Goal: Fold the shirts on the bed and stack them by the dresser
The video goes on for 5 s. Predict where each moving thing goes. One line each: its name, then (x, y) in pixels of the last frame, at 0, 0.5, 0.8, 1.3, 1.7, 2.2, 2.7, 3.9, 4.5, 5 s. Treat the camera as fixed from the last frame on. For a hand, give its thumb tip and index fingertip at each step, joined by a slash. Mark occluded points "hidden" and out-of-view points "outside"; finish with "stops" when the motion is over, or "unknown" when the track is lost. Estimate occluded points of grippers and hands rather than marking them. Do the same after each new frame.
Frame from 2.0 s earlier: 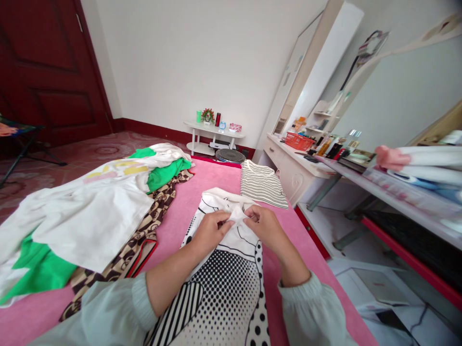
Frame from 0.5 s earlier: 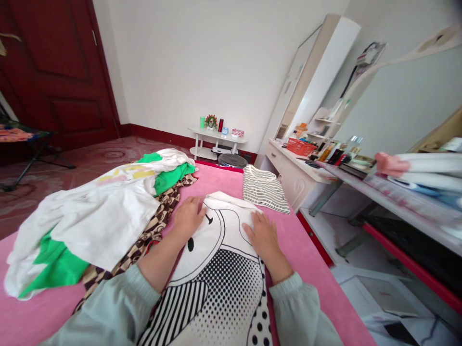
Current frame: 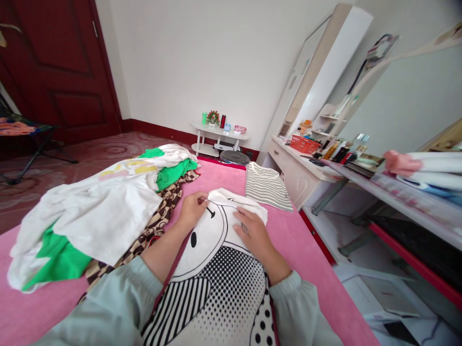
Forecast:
white T-shirt with black cartoon print: (222, 267) (223, 267) (223, 266) (224, 264) (224, 261) (227, 264) (223, 274) (208, 262) (190, 207) (221, 250)
left hand: (209, 203)/(211, 201) (214, 205)/(210, 201) (216, 211)/(217, 203) (217, 202)/(221, 195) (226, 205)/(229, 197) (225, 220)/(225, 204) (185, 281)/(187, 261) (172, 313)/(176, 304) (156, 246)/(128, 253) outside/(256, 344)
right hand: (236, 226)/(233, 214) (253, 220)/(261, 210) (254, 225)/(259, 213) (258, 216)/(252, 208) (249, 213)/(250, 199) (239, 222)/(246, 208) (264, 319)/(263, 309) unknown

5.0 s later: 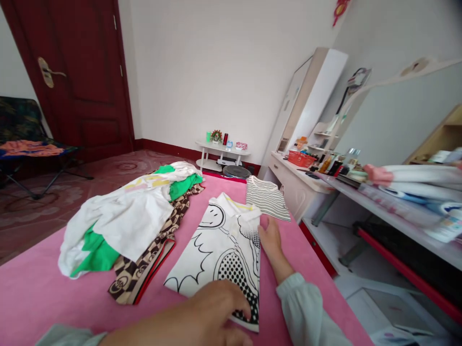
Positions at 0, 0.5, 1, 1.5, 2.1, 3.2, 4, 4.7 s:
white T-shirt with black cartoon print: (224, 252) (225, 258) (223, 256) (225, 256) (234, 259) (235, 261) (263, 243) (265, 194)
left hand: (252, 345)/(252, 324) (226, 245)/(223, 225) (214, 235)/(209, 222) (202, 240)/(193, 239) (224, 249)/(228, 236) unknown
right hand: (261, 226)/(264, 215) (240, 236)/(236, 226) (251, 235)/(256, 229) (247, 243)/(253, 227) (249, 242)/(254, 227) (238, 241)/(235, 235) (263, 222)/(262, 214) (266, 186)/(265, 192)

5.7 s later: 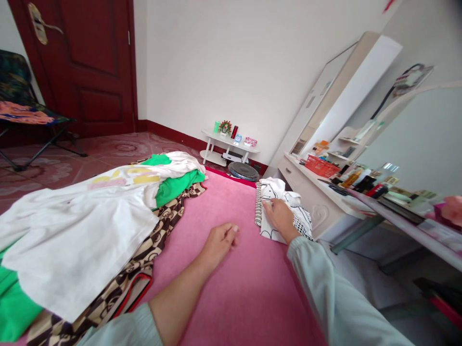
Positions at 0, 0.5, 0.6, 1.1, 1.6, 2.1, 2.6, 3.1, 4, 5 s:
white T-shirt with black cartoon print: (285, 210) (284, 206) (282, 209) (275, 209) (283, 215) stops
left hand: (238, 227)/(240, 237) (238, 232)/(240, 239) (237, 233)/(240, 240) (237, 233)/(240, 239) (237, 234)/(241, 239) (235, 254)/(241, 242) (235, 257)/(240, 255) (237, 252)/(240, 256) stops
right hand: (265, 201)/(270, 202) (269, 197)/(271, 200) (277, 193)/(278, 196) (281, 192)/(281, 191) (265, 228)/(274, 218) (248, 259)/(255, 243) (251, 257)/(256, 243) stops

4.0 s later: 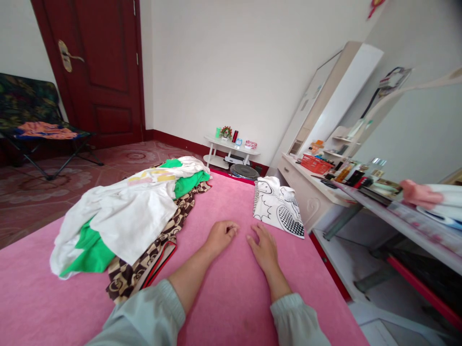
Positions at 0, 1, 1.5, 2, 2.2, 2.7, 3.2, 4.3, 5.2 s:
white T-shirt with yellow and pink print: (134, 207) (134, 207) (134, 207) (134, 207) (134, 207) (134, 207) (136, 208) (138, 204) (182, 235)
left hand: (236, 229)/(240, 233) (235, 229)/(239, 233) (235, 229)/(240, 233) (224, 222)/(229, 215) (221, 217)/(228, 209) (174, 180)/(178, 175) (151, 186)/(146, 181) (150, 168)/(147, 171) (209, 280)/(215, 279)

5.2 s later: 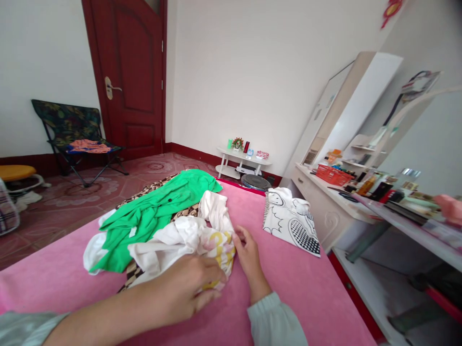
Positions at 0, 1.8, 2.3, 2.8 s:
white T-shirt with yellow and pink print: (191, 242) (235, 231) (239, 232) (251, 229)
left hand: (214, 289)/(220, 289) (212, 211)/(212, 214) (236, 219)/(241, 228) (227, 235)/(227, 227)
right hand: (236, 234)/(236, 227) (256, 235)/(260, 226) (242, 229)/(243, 218) (270, 217)/(268, 211)

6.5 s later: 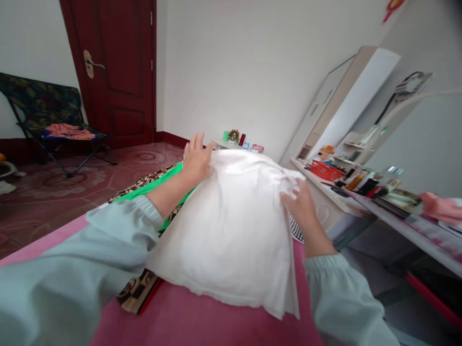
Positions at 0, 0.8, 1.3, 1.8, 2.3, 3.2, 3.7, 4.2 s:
white T-shirt with yellow and pink print: (235, 231) (235, 224) (217, 259) (219, 251) (231, 248) (228, 247) (224, 248) (220, 247)
left hand: (213, 163)/(217, 147) (179, 236)/(186, 245) unknown
right hand: (281, 193)/(290, 182) (304, 261)/(294, 252) unknown

